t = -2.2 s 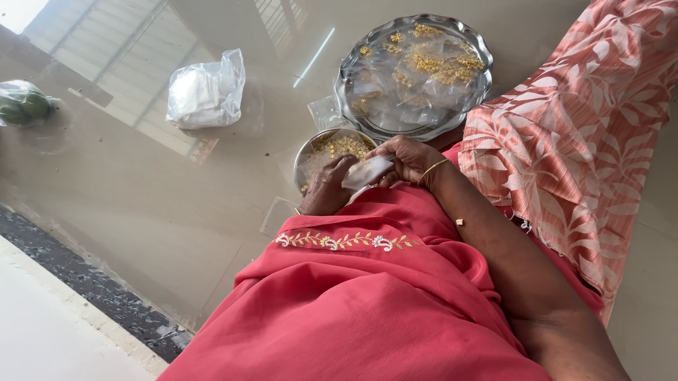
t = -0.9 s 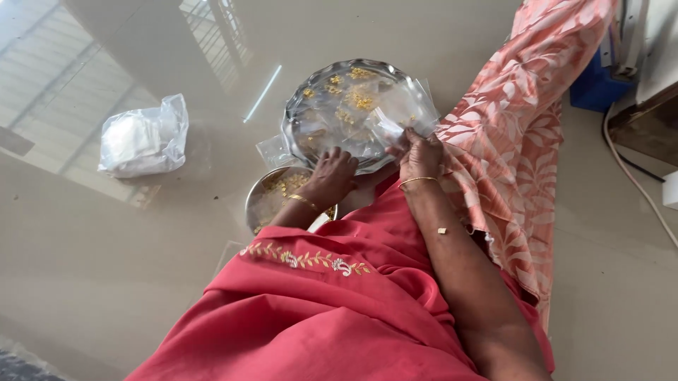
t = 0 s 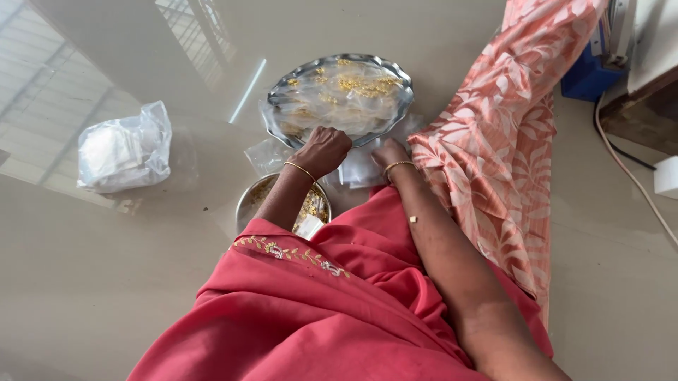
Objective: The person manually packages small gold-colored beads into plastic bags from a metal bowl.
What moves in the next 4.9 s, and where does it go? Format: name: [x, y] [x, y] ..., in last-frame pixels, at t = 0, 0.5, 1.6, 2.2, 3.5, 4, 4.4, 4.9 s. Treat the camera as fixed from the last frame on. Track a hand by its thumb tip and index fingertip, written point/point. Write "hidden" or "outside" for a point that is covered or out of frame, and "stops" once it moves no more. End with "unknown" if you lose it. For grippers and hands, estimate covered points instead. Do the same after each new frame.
scalloped steel tray with bead packets: [338, 101] [333, 100] [340, 94] [342, 103] [313, 108] stops
stack of small clear plastic bags: hidden hidden hidden hidden [287, 167] [236, 178] [225, 159] [235, 172]
left hand: [343, 148]/[339, 154] [389, 195]/[395, 184] [331, 239]/[341, 215] [359, 223]/[379, 205] [203, 193]/[204, 194] [217, 180]/[218, 170] [171, 177]/[189, 169] [209, 185]/[213, 182]
right hand: [379, 153]/[382, 153] [386, 126]/[381, 132] [346, 159]/[340, 143] [367, 155]/[362, 142] [297, 164]/[295, 157] [249, 185]/[244, 181] [245, 157]/[241, 159] [252, 173]/[250, 174]

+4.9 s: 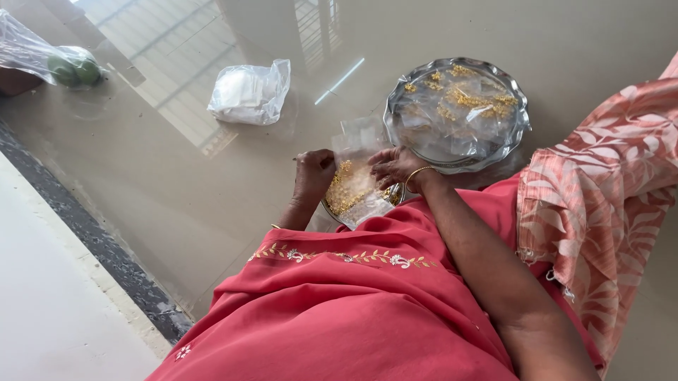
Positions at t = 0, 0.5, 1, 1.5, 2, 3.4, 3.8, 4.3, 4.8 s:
stack of small clear plastic bags: [358, 159] [378, 152] [375, 158] [382, 155] [392, 151] [361, 180] [380, 174] [362, 181] [377, 167]
left hand: [333, 163]/[337, 161] [339, 162]/[349, 154] [361, 145]/[355, 127] [345, 158]/[347, 161] [340, 165]/[333, 152] [339, 171]/[329, 148] [333, 169]/[336, 140] [341, 163]/[340, 151] [329, 158]/[327, 137]
right hand: [372, 164]/[369, 164] [394, 150]/[389, 136] [382, 156]/[380, 153] [388, 163]/[391, 138] [397, 145]/[395, 141] [366, 177]/[357, 166] [390, 166]/[367, 134] [370, 184]/[367, 171] [394, 169]/[385, 127]

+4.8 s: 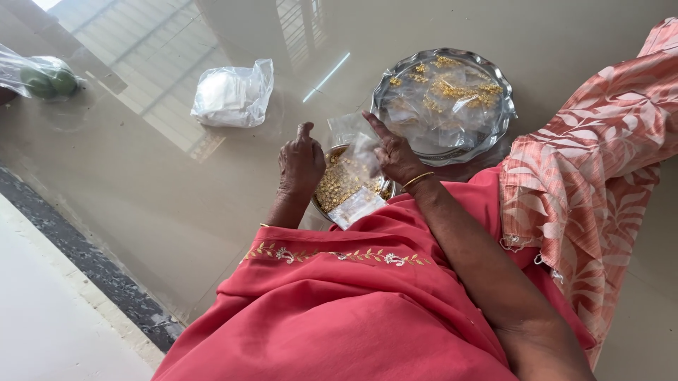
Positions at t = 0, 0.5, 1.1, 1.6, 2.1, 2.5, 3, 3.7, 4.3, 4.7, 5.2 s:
stack of small clear plastic bags: [362, 151] [367, 148] [378, 140] [385, 136] [385, 138] [377, 140] [415, 119] [399, 132] [371, 137] [391, 135] [377, 146]
left hand: [313, 145]/[310, 123] [320, 145]/[318, 138] [348, 132]/[353, 129] [335, 180]/[338, 170] [330, 157]/[333, 161] [354, 144]/[356, 151] [386, 176]/[375, 151] [329, 133]/[343, 149] [357, 138]/[356, 135] [343, 227]/[356, 191] [360, 164]/[358, 162]
right hand: [380, 152]/[367, 109] [376, 145]/[367, 140] [388, 141]/[378, 136] [402, 130]/[387, 126] [401, 136]/[389, 131] [377, 144]/[377, 143] [434, 119]/[445, 78] [410, 126]/[400, 122] [357, 175]/[365, 147] [412, 137]/[397, 100] [389, 152]/[383, 115]

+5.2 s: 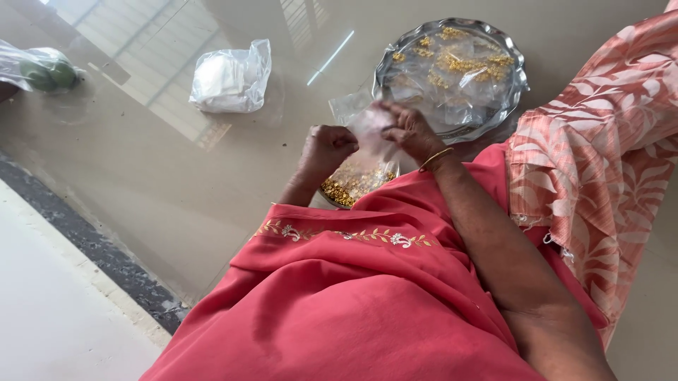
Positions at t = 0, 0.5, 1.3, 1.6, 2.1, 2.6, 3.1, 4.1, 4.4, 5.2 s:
stack of small clear plastic bags: [374, 129] [402, 107] [401, 111] [399, 117] [400, 115] [398, 120] stops
left hand: [356, 148]/[355, 146] [367, 147]/[354, 128] [352, 167]/[360, 145] [343, 150]/[340, 150] [334, 157]/[331, 132] [365, 159]/[343, 135] [340, 143]/[341, 139] [336, 156]/[328, 146] [337, 145]/[326, 130] [335, 148]/[344, 138]
right hand: [387, 134]/[379, 96] [412, 106]/[418, 73] [413, 109]/[416, 80] [410, 115]/[411, 76] [412, 114]/[412, 75] [411, 117]/[410, 78] stops

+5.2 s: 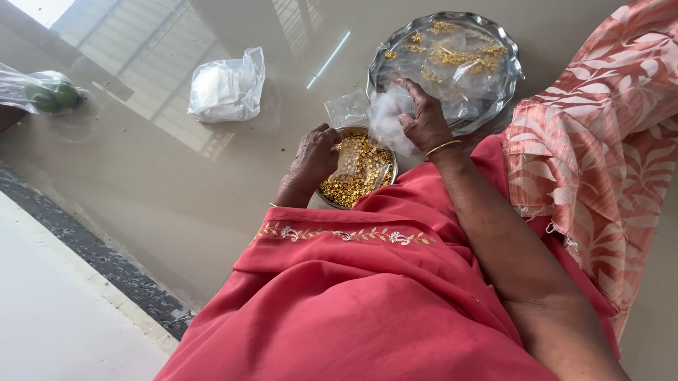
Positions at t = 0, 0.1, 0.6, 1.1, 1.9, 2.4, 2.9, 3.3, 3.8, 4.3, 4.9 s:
stack of small clear plastic bags: [391, 120] [388, 121] [391, 117] [384, 121] [379, 122] [364, 128] [394, 113] [394, 115] [368, 126] [403, 102] [369, 134]
left hand: [330, 150]/[339, 140] [330, 140]/[339, 133] [341, 145]/[327, 143] [340, 142]/[337, 140] [328, 135]/[325, 134] [358, 132]/[366, 132] [322, 150]/[312, 144] [309, 131]/[310, 133] [338, 123]/[343, 124] [335, 153]/[334, 158] [362, 128]/[364, 127]
right hand: [404, 115]/[400, 78] [404, 117]/[400, 80] [403, 114]/[397, 77] [401, 122]/[375, 114] [392, 126]/[373, 113] [356, 136]/[359, 123] [408, 101]/[406, 67] [415, 108]/[397, 75] [366, 125]/[365, 111] [421, 97]/[421, 61] [369, 132]/[365, 121]

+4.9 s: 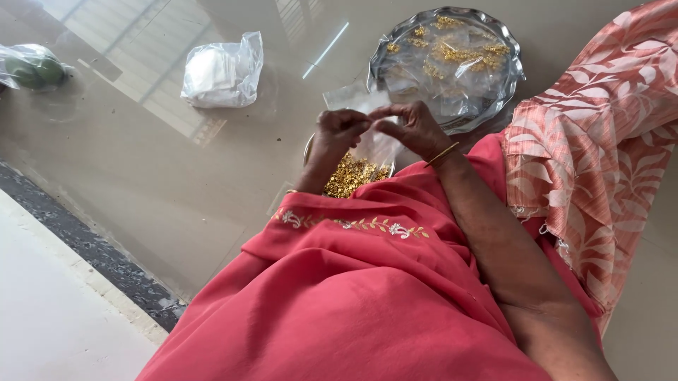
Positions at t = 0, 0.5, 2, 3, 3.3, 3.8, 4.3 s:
stack of small clear plastic bags: [375, 129] [410, 101] [407, 105] [404, 109] [394, 132] [389, 154] [391, 153]
small clear bag with a few gold beads: hidden [375, 161] [358, 156] [357, 148] [362, 146] [368, 151] [373, 140]
left hand: [368, 123]/[370, 122] [376, 176]/[367, 147] [358, 151]/[341, 143] [337, 129]/[349, 126] [351, 138]/[361, 137] [358, 133]/[346, 126] [372, 152]/[368, 141]
right hand: [375, 127]/[371, 117] [424, 93]/[421, 84] [417, 101]/[412, 95] [418, 105]/[410, 99] [410, 119]/[396, 123] [380, 137]/[380, 141] [378, 137]/[374, 140]

